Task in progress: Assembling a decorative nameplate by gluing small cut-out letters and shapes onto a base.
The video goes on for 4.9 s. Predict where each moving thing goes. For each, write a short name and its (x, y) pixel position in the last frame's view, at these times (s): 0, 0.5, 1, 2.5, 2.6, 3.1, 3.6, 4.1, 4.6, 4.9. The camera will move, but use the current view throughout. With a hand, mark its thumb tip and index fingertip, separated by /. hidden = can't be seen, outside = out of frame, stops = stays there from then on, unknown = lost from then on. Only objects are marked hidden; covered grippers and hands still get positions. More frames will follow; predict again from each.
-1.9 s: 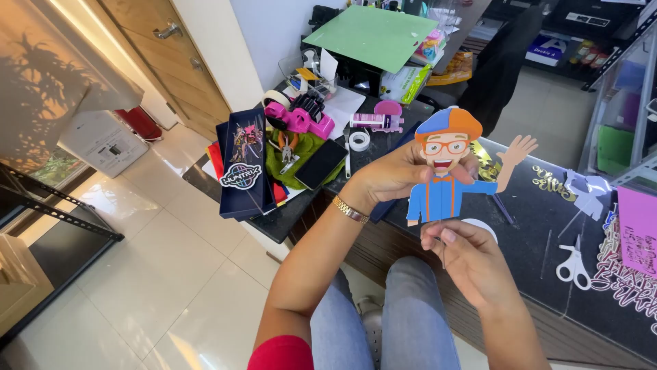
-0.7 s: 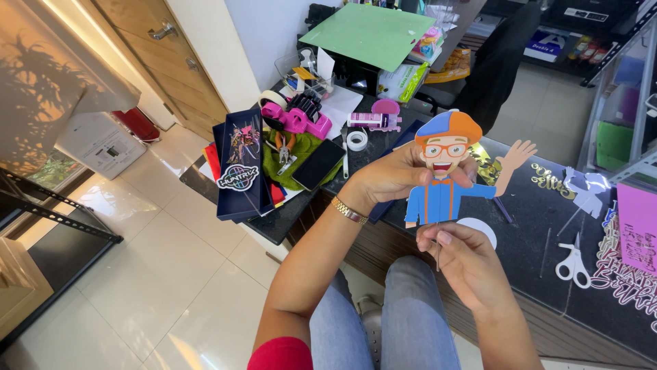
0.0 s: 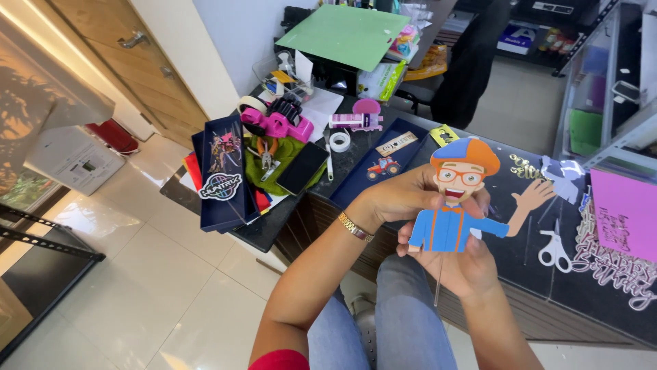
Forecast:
cartoon man cake topper: (462, 200) (477, 212) (427, 223) (517, 171) stops
round HAPPY card disc: (475, 233) (475, 233) (475, 233) (475, 233) (475, 233) (452, 227) (413, 232) (442, 224) (437, 231) (437, 231)
thin clear stick: (528, 241) (528, 241) (528, 241) (528, 241) (528, 241) (528, 241) (528, 241) (536, 257) (519, 267) (519, 272)
left hand: (437, 206)/(479, 214) (452, 211)/(494, 220) (359, 245)/(410, 211) (400, 224)/(404, 220) (399, 223)/(404, 219) (421, 239)/(419, 224) (410, 224)/(407, 221) (436, 216)/(431, 197) (465, 231)/(471, 224) (492, 252)/(498, 247)
right hand: (479, 238)/(421, 218) (496, 252)/(435, 229) (439, 239)/(473, 216) (485, 181)/(492, 173) (460, 214)/(469, 199) (457, 222)/(463, 215) (518, 237)/(524, 242) (525, 253)/(527, 259) (523, 260)/(525, 263) (517, 257)/(517, 263)

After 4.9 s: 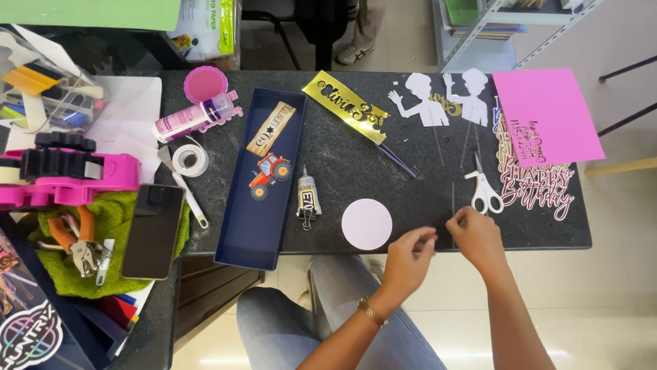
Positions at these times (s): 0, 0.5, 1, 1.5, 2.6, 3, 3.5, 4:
thin clear stick: (453, 211) (330, 255) (327, 314) outside outside stops
glue tube with binder clip: (307, 196) (307, 196) (309, 204) outside outside outside outside outside
left hand: (432, 241)/(436, 230) (317, 251)/(326, 241) (305, 338)/(313, 331) outside outside outside outside outside
right hand: (455, 222)/(455, 226) (339, 206)/(322, 201) (301, 202)/(296, 209) outside outside outside outside outside

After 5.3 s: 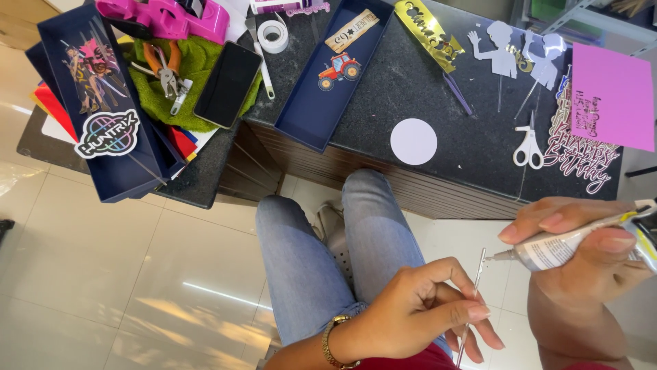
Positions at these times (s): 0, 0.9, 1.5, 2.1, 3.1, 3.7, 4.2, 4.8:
round HAPPY card disc: (414, 142) (414, 142) (414, 142) (414, 142) (414, 142) (418, 144) (447, 182) (437, 181)
thin clear stick: (471, 306) (472, 307) (472, 307) (455, 288) (435, 194) (492, 204) (510, 182) (477, 210)
glue tube with binder clip: (565, 247) (569, 245) (571, 251) (554, 202) (529, 136) stops
left hand: (482, 310)/(467, 306) (483, 313)/(467, 309) (484, 312)/(468, 309) (467, 287)/(457, 288) (440, 190)/(437, 191) (411, 160)/(422, 152) (426, 185)/(416, 166) (438, 211)/(426, 175)
right hand: (620, 234)/(548, 227) (628, 231)/(554, 226) (634, 252)/(555, 234) (521, 194)/(508, 215) (449, 191)/(433, 196) (486, 210)/(473, 213) (476, 190)/(470, 187) (479, 226)/(465, 231)

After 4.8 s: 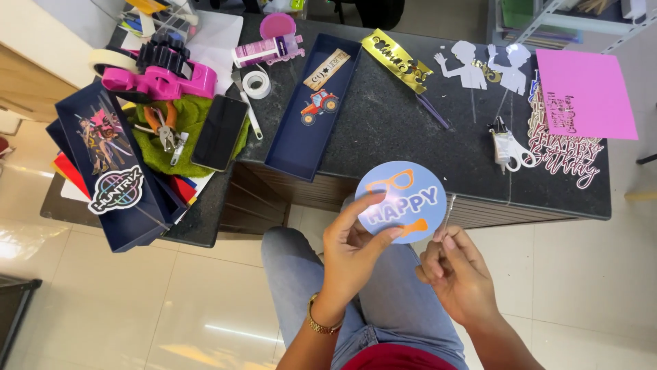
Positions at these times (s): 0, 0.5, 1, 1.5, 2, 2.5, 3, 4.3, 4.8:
round HAPPY card disc: (400, 201) (414, 202) (414, 200) (415, 201) (415, 201) (415, 201) (399, 210) (386, 212) (383, 208)
thin clear stick: (443, 224) (428, 251) (424, 251) (424, 250) (425, 249) (424, 249) (422, 248) (410, 240) (409, 240)
left hand: (399, 230)/(384, 198) (408, 240)/(398, 193) (405, 236)/(396, 193) (405, 236)/(398, 191) (405, 233)/(398, 190) (405, 234)/(398, 191) (348, 256)/(371, 188) (369, 231)/(387, 210) (368, 228)/(386, 210)
right hand: (448, 238)/(435, 245) (428, 254)/(415, 261) (424, 254)/(411, 259) (423, 252)/(411, 257) (425, 253)/(412, 257) (424, 252)/(411, 256) (429, 247)/(426, 237) (416, 248)/(411, 240) (415, 248)/(409, 239)

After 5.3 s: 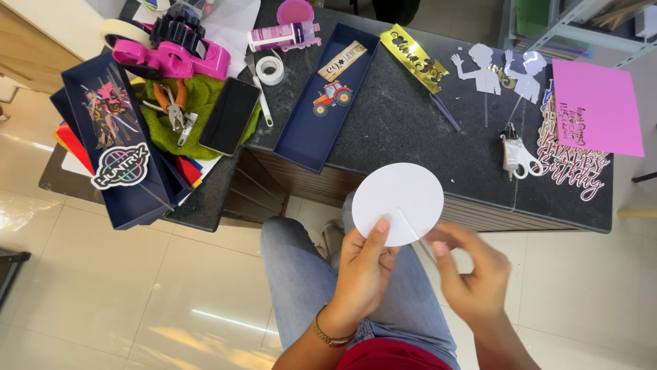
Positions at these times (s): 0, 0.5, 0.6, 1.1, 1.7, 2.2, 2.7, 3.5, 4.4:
round HAPPY card disc: (397, 203) (398, 205) (398, 206) (415, 211) (359, 233) (378, 237) (380, 238) (400, 204) (394, 196)
thin clear stick: (420, 242) (418, 252) (418, 252) (452, 243) (390, 303) (401, 296) (400, 297) (417, 240) (410, 233)
left hand: (384, 221)/(399, 202) (382, 220)/(399, 204) (382, 221)/(399, 205) (408, 266)/(358, 172) (303, 275)/(391, 173) (311, 276)/(407, 181) (311, 276)/(410, 173) (392, 255)/(395, 211) (381, 224)/(382, 259)
right hand: (438, 242)/(433, 228) (440, 244)/(436, 250) (442, 242)/(434, 242) (446, 236)/(450, 240) (461, 258)/(444, 253) (409, 274)/(390, 281) (404, 281)/(388, 284) (420, 243)/(422, 240) (431, 243)/(428, 234)

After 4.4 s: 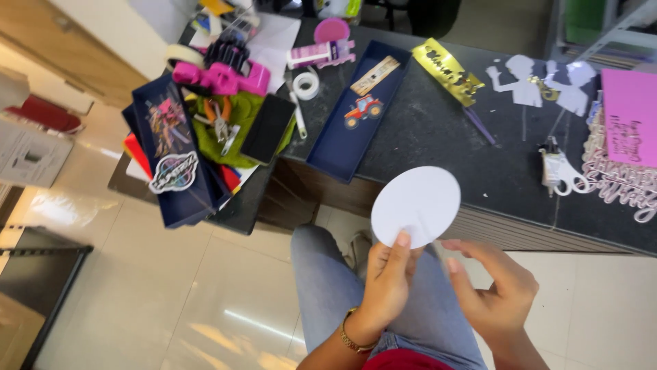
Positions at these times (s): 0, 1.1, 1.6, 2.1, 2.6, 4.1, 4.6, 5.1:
round HAPPY card disc: (416, 208) (507, 66) (501, 70) stops
thin clear stick: (431, 245) (506, 97) hidden hidden hidden hidden (510, 102) (510, 102)
gold foil lettering sheet: (448, 72) (448, 72) (448, 72) (454, 44) (375, 167) (288, 216) (423, 189) (440, 171)
orange-handled hole punch: (219, 119) (219, 119) (219, 119) (219, 119) (219, 119) (283, 103) (494, 185) (575, 161)
left hand: (403, 235)/(404, 269) (408, 176)/(413, 173) (407, 173)/(410, 169) (391, 179)/(392, 172) (373, 165)/(381, 161) (279, 201)/(280, 193) (435, 177)/(433, 165) (452, 160)/(444, 155)
right hand: (452, 255)/(451, 247) (528, 66)/(523, 73) (485, 62)/(491, 62) (448, 56)/(468, 47) (377, 188)/(387, 145) (276, 107)/(260, 98) (479, 190)/(476, 187) (551, 159)/(553, 155)

